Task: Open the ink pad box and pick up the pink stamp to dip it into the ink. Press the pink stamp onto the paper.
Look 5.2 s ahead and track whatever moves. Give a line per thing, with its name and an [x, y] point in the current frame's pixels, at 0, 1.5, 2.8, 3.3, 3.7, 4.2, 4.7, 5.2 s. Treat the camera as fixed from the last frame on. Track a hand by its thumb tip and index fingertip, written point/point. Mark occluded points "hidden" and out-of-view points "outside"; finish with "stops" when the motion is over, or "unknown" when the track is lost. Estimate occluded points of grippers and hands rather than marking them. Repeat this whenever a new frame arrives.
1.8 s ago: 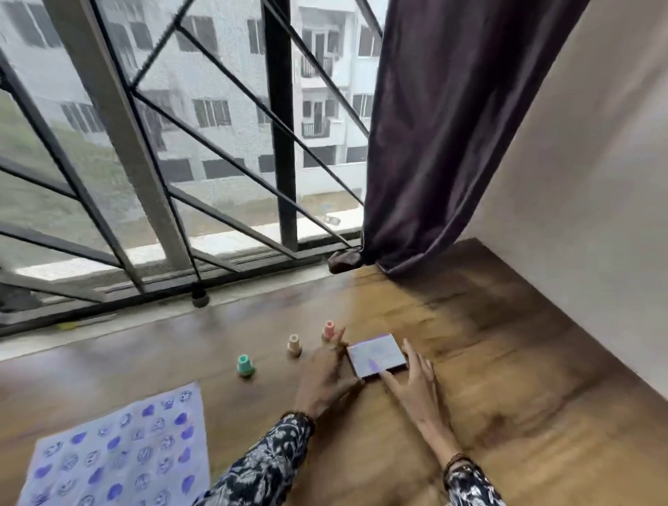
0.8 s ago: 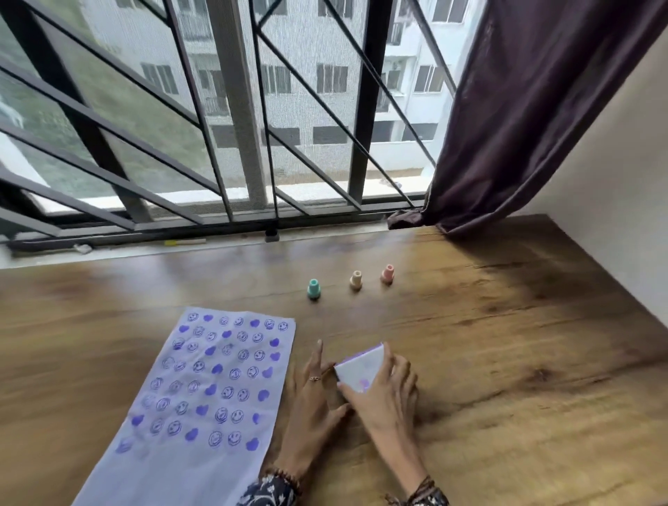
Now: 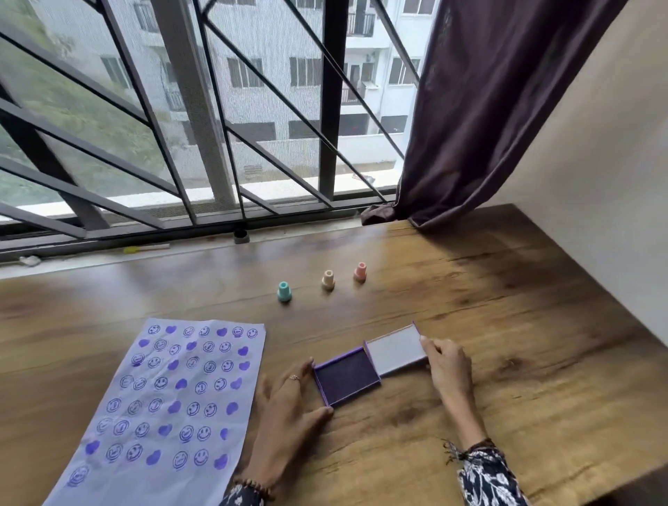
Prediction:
pink stamp: [360, 272] [363, 311] [345, 381] [346, 373] [241, 418] [109, 493] [106, 486] [107, 483]
pink stamp cap with yellow smiley: hidden [347, 310] [304, 342] stops
paper sheet with purple stamp prints: [167, 417] [167, 417] [167, 417] [167, 417] [188, 421] [180, 409] [164, 408] [164, 408]
left hand: [331, 404]/[312, 353] [355, 313]/[354, 302] [329, 404]/[314, 361] [317, 408]/[307, 357] [99, 470]/[136, 404] outside/[92, 431] outside/[84, 432] outside/[100, 426]
right hand: [425, 338]/[431, 363] [364, 310]/[354, 307] [343, 383]/[343, 383] [348, 379]/[352, 376] [245, 416]/[238, 414] [112, 485]/[105, 488] [101, 497]/[101, 491] [111, 464]/[121, 462]

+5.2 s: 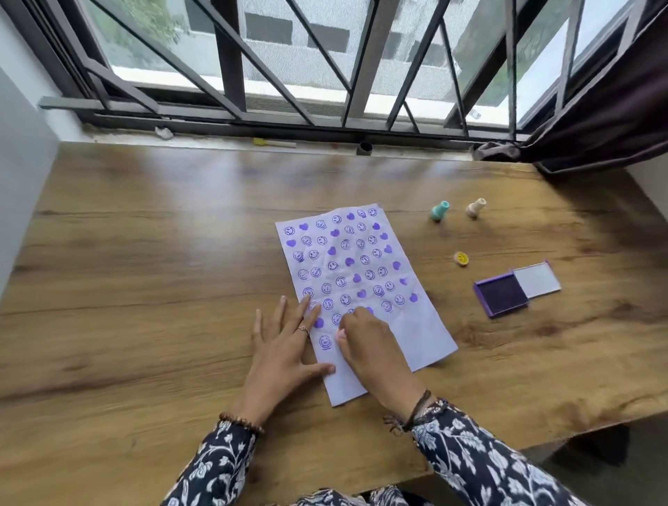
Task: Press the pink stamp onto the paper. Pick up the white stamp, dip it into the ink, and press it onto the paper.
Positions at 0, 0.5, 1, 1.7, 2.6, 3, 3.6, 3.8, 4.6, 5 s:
pink stamp: [341, 338] [428, 289] [515, 250] [522, 247] [508, 229] [512, 202] stops
pink stamp cap with yellow smiley: [460, 258] [460, 258] [462, 258] [498, 247] [488, 234] hidden hidden hidden hidden hidden
cream white stamp: [476, 208] [476, 208] [476, 208] [476, 208] [476, 208] [477, 208] [517, 251] [528, 263] [516, 287] [512, 296]
cream white stamp cap: hidden hidden hidden hidden hidden hidden hidden [523, 266] [480, 284] [484, 293]
left hand: [335, 362]/[317, 296] [339, 356]/[323, 292] [471, 257]/[469, 249] [519, 244]/[523, 240] [509, 233]/[501, 221] [489, 208]/[478, 201] [525, 254]/[511, 251] [532, 273]/[529, 260] [488, 299]/[481, 283] [488, 305]/[486, 290]
right hand: [342, 325]/[342, 326] [435, 291]/[432, 291] [524, 250]/[523, 248] [530, 250]/[537, 233] [519, 224]/[521, 220] [518, 198]/[518, 183] [525, 250]/[526, 236] [536, 264]/[540, 253] [527, 289]/[527, 284] [513, 294]/[518, 302]

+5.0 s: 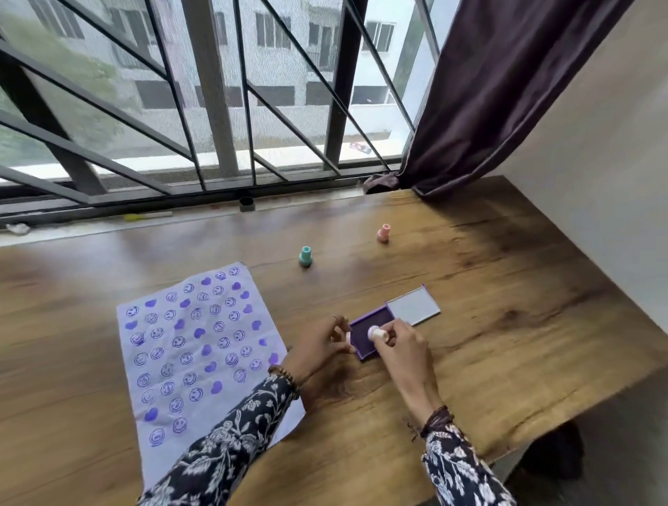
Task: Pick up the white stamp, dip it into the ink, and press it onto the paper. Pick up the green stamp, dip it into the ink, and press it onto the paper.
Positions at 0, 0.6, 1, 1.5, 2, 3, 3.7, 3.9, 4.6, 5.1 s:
cream white stamp: [378, 334] [370, 332] [294, 360] [200, 422] [195, 418] [288, 378] [362, 291] [363, 260] [358, 242] [358, 242]
cream white stamp cap: [348, 337] [348, 339] [197, 380] [138, 413] [137, 416] [269, 387] [357, 294] hidden hidden hidden
green stamp: [305, 256] [305, 256] [305, 256] [305, 256] [305, 256] [305, 256] [305, 256] [305, 256] [305, 256] [324, 259]
left hand: [353, 349]/[350, 333] [354, 349]/[346, 321] [213, 385]/[203, 376] [143, 421]/[144, 409] [141, 424]/[143, 410] [279, 402]/[275, 389] [368, 302]/[359, 291] [372, 259]/[362, 254] [304, 271]/[298, 268] [324, 265]/[318, 255]
right hand: [375, 332]/[381, 339] [373, 334]/[378, 333] [288, 363]/[291, 362] [184, 424]/[191, 417] [197, 407]/[187, 426] [289, 392]/[279, 373] [363, 292]/[362, 285] [367, 257]/[364, 245] [322, 247]/[317, 230] [329, 259]/[321, 245]

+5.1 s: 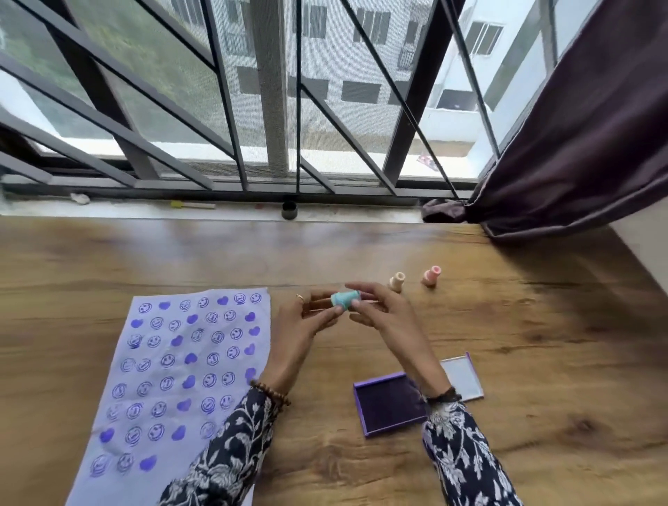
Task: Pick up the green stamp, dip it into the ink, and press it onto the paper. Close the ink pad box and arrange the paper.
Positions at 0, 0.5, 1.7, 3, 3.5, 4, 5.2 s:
green stamp: [347, 299] [414, 390] [334, 396] [170, 456] [211, 451] [321, 411] [339, 285]
green stamp cap: [335, 300] [367, 377] [222, 375] [104, 413] [193, 446] [307, 407] hidden
left hand: [344, 309]/[341, 293] [374, 386]/[371, 373] [231, 374]/[221, 369] [109, 424]/[110, 405] [194, 458]/[205, 443] [314, 428]/[310, 415] [371, 354]/[353, 324]
right hand: [352, 303]/[345, 285] [421, 393]/[417, 385] [324, 406]/[331, 395] [157, 462]/[166, 450] [207, 469]/[206, 445] [323, 410]/[321, 416] [395, 319]/[392, 311]

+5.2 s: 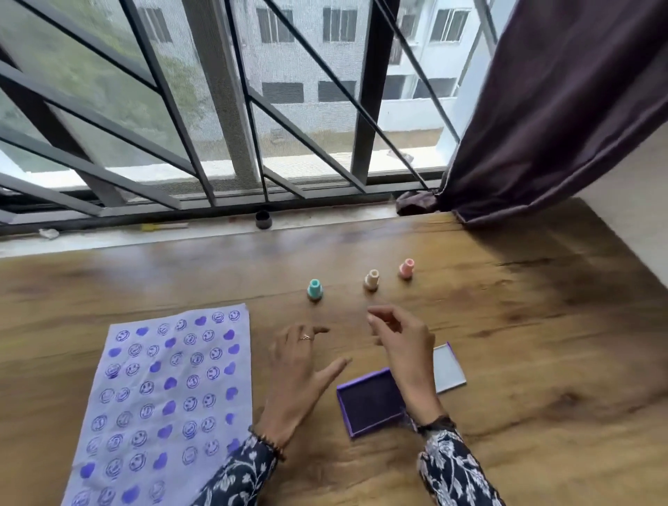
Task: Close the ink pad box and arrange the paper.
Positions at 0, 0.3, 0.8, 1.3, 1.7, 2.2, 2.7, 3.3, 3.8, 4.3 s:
purple ink pad tray: [372, 403] [372, 403] [376, 403] [361, 413] [364, 411] [369, 401] [369, 410] [428, 354] [454, 305] [448, 325]
white ink pad lid: [441, 369] [429, 371] [431, 368] [378, 397] [375, 395] [375, 411] [369, 403] [426, 348] [452, 301] [446, 317]
left hand: [349, 355]/[329, 327] [367, 452]/[337, 367] [359, 433]/[340, 377] [356, 431]/[339, 376] [353, 431]/[339, 374] [352, 429]/[339, 377] [356, 433]/[337, 375] [407, 369]/[397, 360] [430, 320]/[423, 312] [294, 399]/[310, 384]
right hand: [369, 317]/[365, 310] [445, 381]/[445, 377] [462, 373]/[469, 374] [353, 441]/[361, 433] [351, 408]/[383, 385] [351, 424]/[389, 396] [351, 412]/[382, 381] [448, 359]/[449, 345] [468, 317]/[475, 305] [301, 406]/[304, 379]

